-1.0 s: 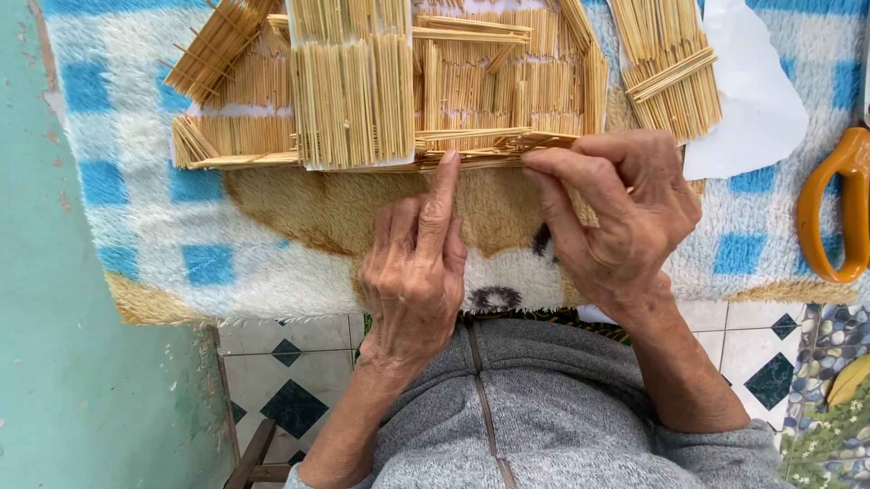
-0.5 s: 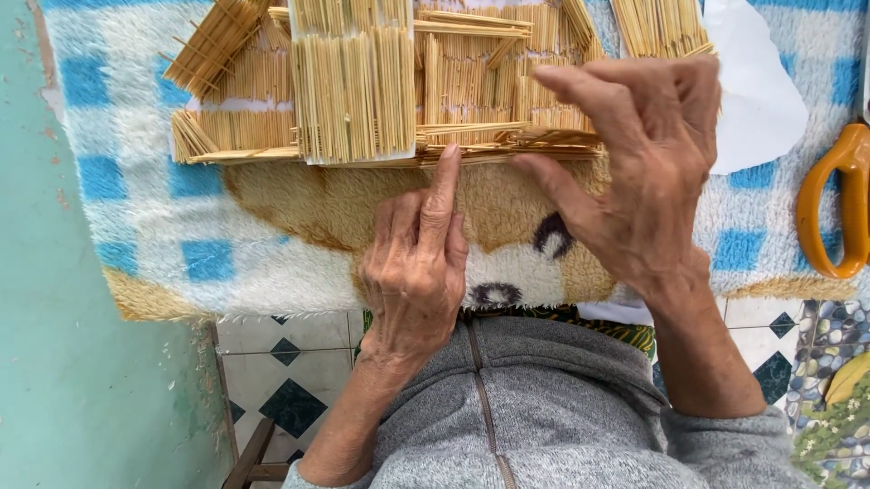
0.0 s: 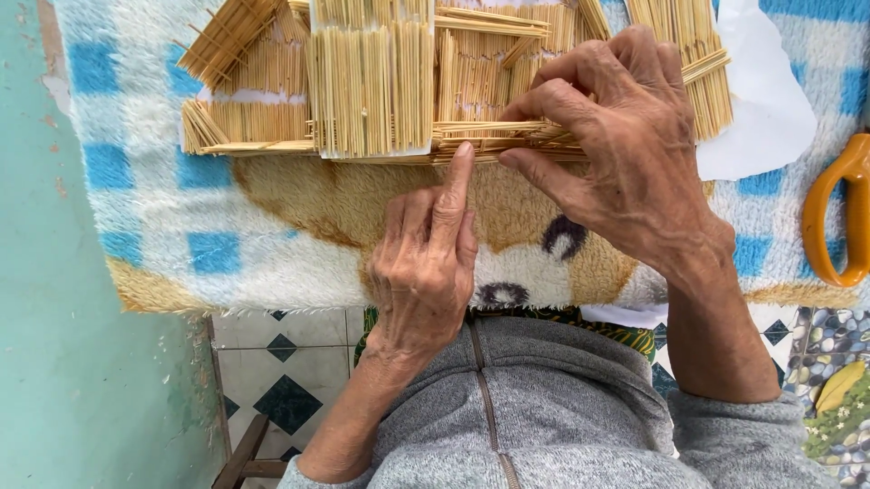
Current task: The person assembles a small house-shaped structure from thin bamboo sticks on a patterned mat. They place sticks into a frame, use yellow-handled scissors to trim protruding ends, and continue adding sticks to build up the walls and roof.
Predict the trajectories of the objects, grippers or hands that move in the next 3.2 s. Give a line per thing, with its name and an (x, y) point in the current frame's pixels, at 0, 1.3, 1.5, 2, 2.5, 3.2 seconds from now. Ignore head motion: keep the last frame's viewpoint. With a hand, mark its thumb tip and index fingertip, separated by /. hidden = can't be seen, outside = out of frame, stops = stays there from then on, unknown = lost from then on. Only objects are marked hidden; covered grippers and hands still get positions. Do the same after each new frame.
right hand: (489, 148)/(510, 112) (479, 140)/(502, 114) (480, 142)/(505, 118) (480, 142)/(507, 122) (479, 147)/(500, 119) (543, 194)/(553, 167)

